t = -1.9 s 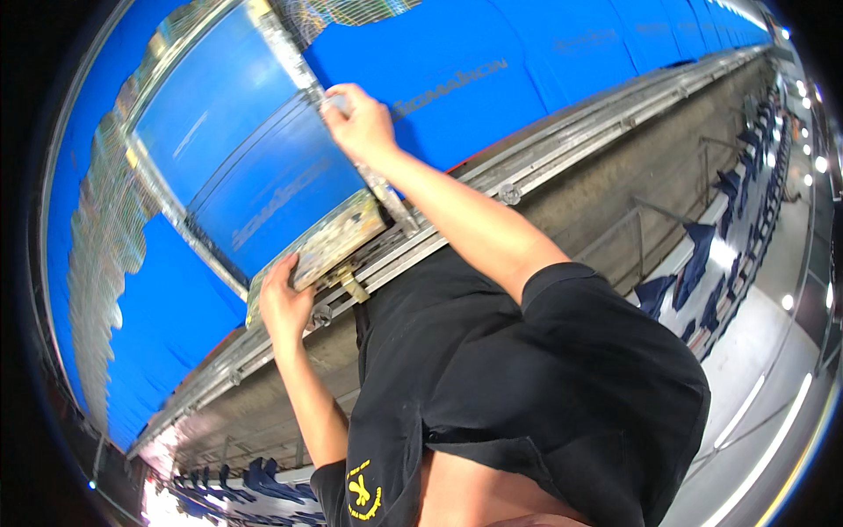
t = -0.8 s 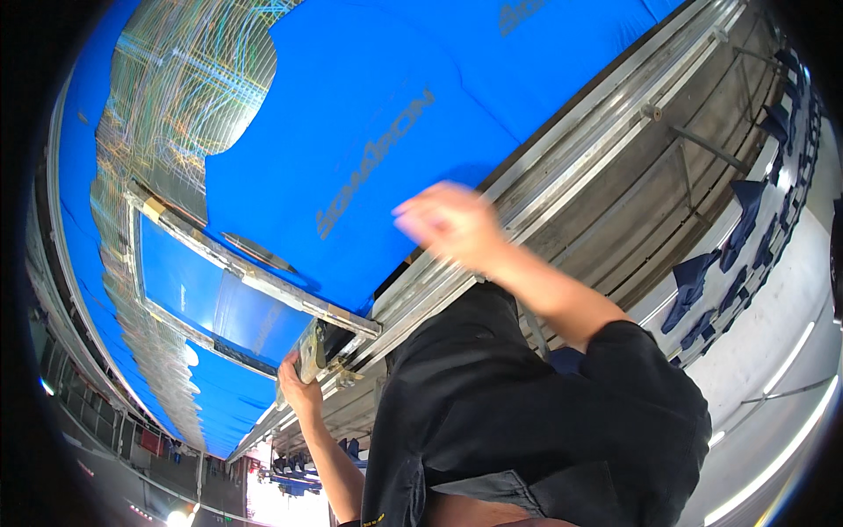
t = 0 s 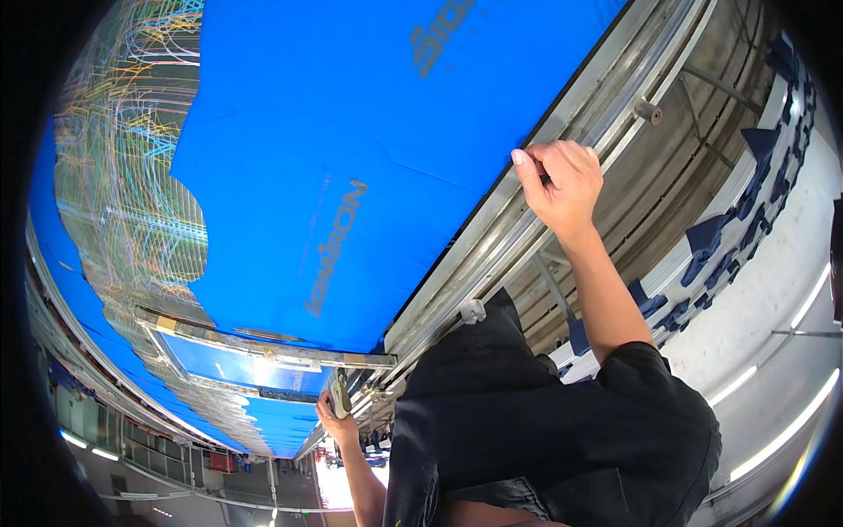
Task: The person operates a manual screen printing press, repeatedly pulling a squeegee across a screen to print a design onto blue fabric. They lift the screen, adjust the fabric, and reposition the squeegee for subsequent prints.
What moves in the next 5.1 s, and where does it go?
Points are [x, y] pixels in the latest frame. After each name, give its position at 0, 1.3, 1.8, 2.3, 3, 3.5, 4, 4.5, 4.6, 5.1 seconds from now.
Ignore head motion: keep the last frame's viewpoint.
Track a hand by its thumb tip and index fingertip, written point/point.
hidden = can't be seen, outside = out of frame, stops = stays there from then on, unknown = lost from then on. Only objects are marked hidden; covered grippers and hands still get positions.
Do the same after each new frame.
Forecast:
metal screen printing frame: [250, 365] [250, 365] [250, 365] [250, 365] [250, 365] [250, 365] [272, 374] [270, 403] [274, 398] [272, 382]
right hand: [511, 153]/[530, 161] [511, 148]/[528, 168] [508, 152]/[527, 167] [512, 157]/[530, 174] [517, 141]/[535, 156] [325, 310]/[324, 289] [254, 344]/[257, 327] [229, 402]/[221, 381] [229, 386]/[225, 371] [236, 343]/[235, 317]

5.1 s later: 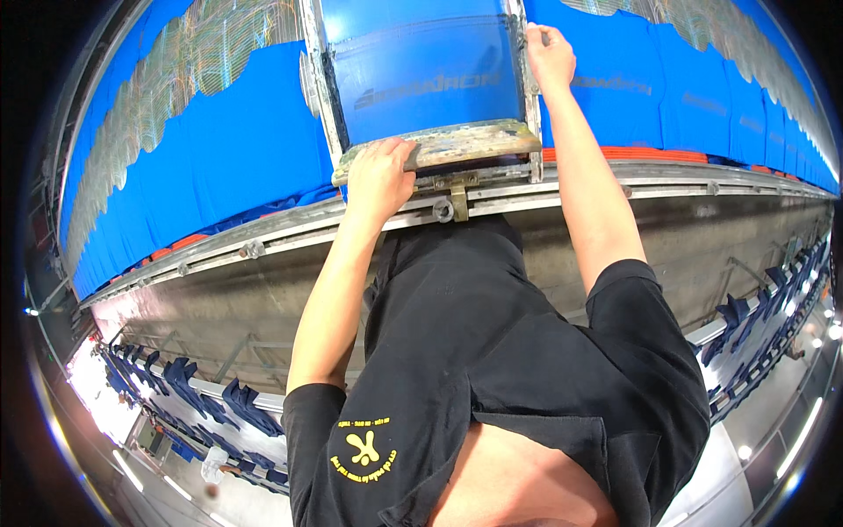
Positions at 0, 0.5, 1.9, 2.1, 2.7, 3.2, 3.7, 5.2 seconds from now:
wooden squeegee: [437, 148] [431, 92] [431, 45] [437, 48] [435, 41] [427, 40] [444, 141] [438, 82]
left hand: [404, 171]/[410, 145] [408, 108]/[414, 88] [386, 64]/[363, 60] [386, 67]/[366, 62] [379, 63]/[360, 57] [379, 58]/[362, 54] [386, 165]/[377, 144] [394, 103]/[372, 90]
right hand: [528, 23]/[534, 28] [538, 26]/[531, 39] [486, 41]/[493, 32] [547, 20]/[550, 23] [552, 29]/[545, 36] [484, 43]/[499, 32] [510, 143]/[509, 127] [501, 82]/[505, 70]

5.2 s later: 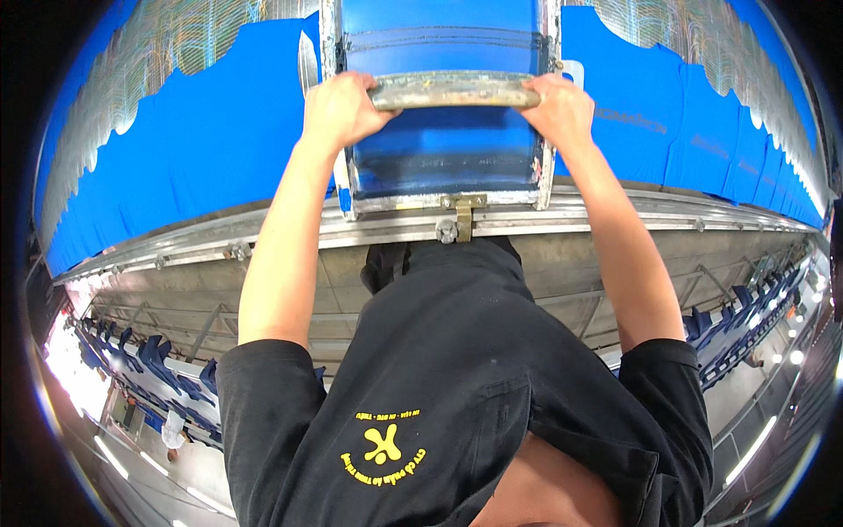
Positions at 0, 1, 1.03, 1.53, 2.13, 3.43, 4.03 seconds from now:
metal screen printing frame: [444, 72] [377, 53] [357, 56] [231, 97] [230, 104] [334, 66] [327, 81]
wooden squeegee: [450, 91] [390, 187] [371, 187] [244, 202] [240, 206] [302, 164] [315, 88]
left hand: [397, 110]/[372, 88] [381, 204]/[394, 173] [365, 204]/[376, 172] [241, 219]/[246, 191] [241, 226]/[240, 196] [284, 180]/[302, 155] [292, 111]/[311, 79]
right hand: [520, 101]/[528, 88] [537, 35]/[541, 29] [517, 33]/[524, 26] [340, 55]/[355, 44] [325, 61]/[346, 50] [464, 43]/[453, 53] [488, 50]/[452, 51]

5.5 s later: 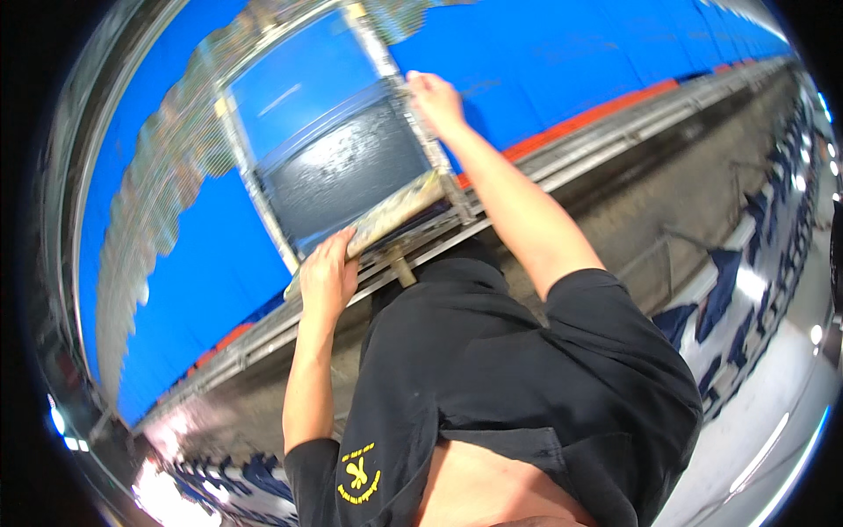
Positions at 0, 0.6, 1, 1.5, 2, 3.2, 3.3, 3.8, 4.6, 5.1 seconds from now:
metal screen printing frame: [336, 142] [349, 124] [378, 122] [409, 113] [391, 101] stops
wooden squeegee: [369, 231] [258, 229] [276, 210] [312, 179] [320, 155] [253, 212] [284, 180] [305, 133] [310, 127] [301, 134]
left hand: [350, 257]/[349, 231] [227, 240]/[264, 209] [250, 206]/[292, 191] [277, 177]/[318, 167] [283, 150]/[319, 147] [253, 201]/[272, 213] [257, 176]/[296, 166] [271, 128]/[301, 123] [280, 142]/[311, 141] [278, 221]/[292, 225]
right hand: [412, 74]/[411, 82] [467, 47]/[461, 47] [478, 34]/[478, 39] [520, 37]/[521, 39] [610, 142]/[600, 140] [404, 143]/[399, 132] [430, 147]/[426, 139] [488, 167]/[482, 162] [472, 174]/[465, 170] [417, 178]/[411, 178]

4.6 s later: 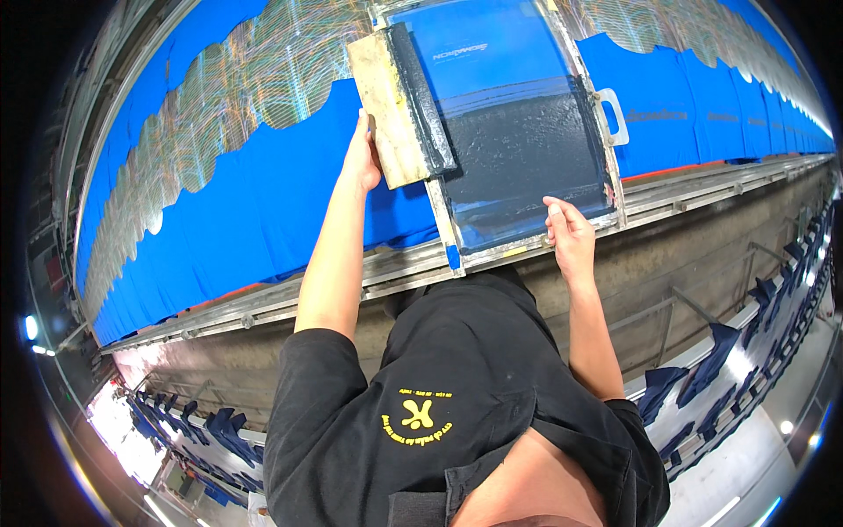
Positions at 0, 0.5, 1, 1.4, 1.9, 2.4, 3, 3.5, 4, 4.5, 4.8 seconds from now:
blue fabric panel: [375, 198] [375, 198] [375, 198] [375, 198] [375, 198] [375, 198] [375, 198] [375, 198] [375, 198] [338, 186] [328, 193]
left hand: [362, 111]/[391, 119] [337, 190]/[348, 197] [263, 276]/[271, 270] [247, 294]/[251, 284] [228, 317]/[235, 302] [241, 365]/[241, 351] [228, 364]/[231, 342] [232, 347]/[228, 334] [229, 291]/[235, 284] [250, 262]/[254, 255] [268, 235]/[271, 226]
right hand: [552, 206]/[543, 200] [503, 195]/[494, 192] [342, 257]/[346, 258] [278, 285]/[286, 280] [225, 325]/[229, 316] [234, 359]/[240, 355] [222, 348]/[234, 348] [267, 289]/[278, 283] [282, 266]/[293, 264] [336, 222]/[345, 224] [316, 247]/[322, 245]

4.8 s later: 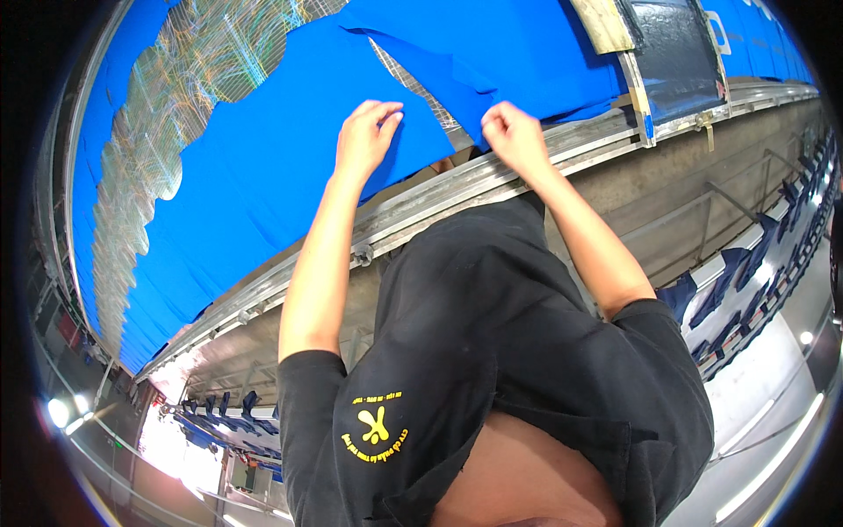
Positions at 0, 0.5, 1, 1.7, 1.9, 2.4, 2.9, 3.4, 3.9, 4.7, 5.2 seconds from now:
blue fabric panel: [332, 125] [336, 127] [330, 122] [328, 120] [326, 119] stops
left hand: [399, 116]/[399, 106] [409, 101]/[425, 92] [395, 112]/[403, 107] [399, 117]/[416, 105] [397, 119]/[414, 108] [394, 121]/[400, 115] [388, 109]/[396, 104] [387, 120]/[401, 115] [384, 120]/[383, 118] [385, 119]/[394, 116] [402, 119]/[406, 113]
right hand: [483, 122]/[487, 121] [435, 158]/[443, 157] [425, 167]/[436, 156] [437, 160]/[448, 155] [431, 160]/[442, 161] [420, 174]/[426, 170] [423, 173]/[428, 170] [424, 175]/[428, 170] [414, 181]/[421, 172] [417, 178]/[424, 181] [429, 165]/[429, 169]

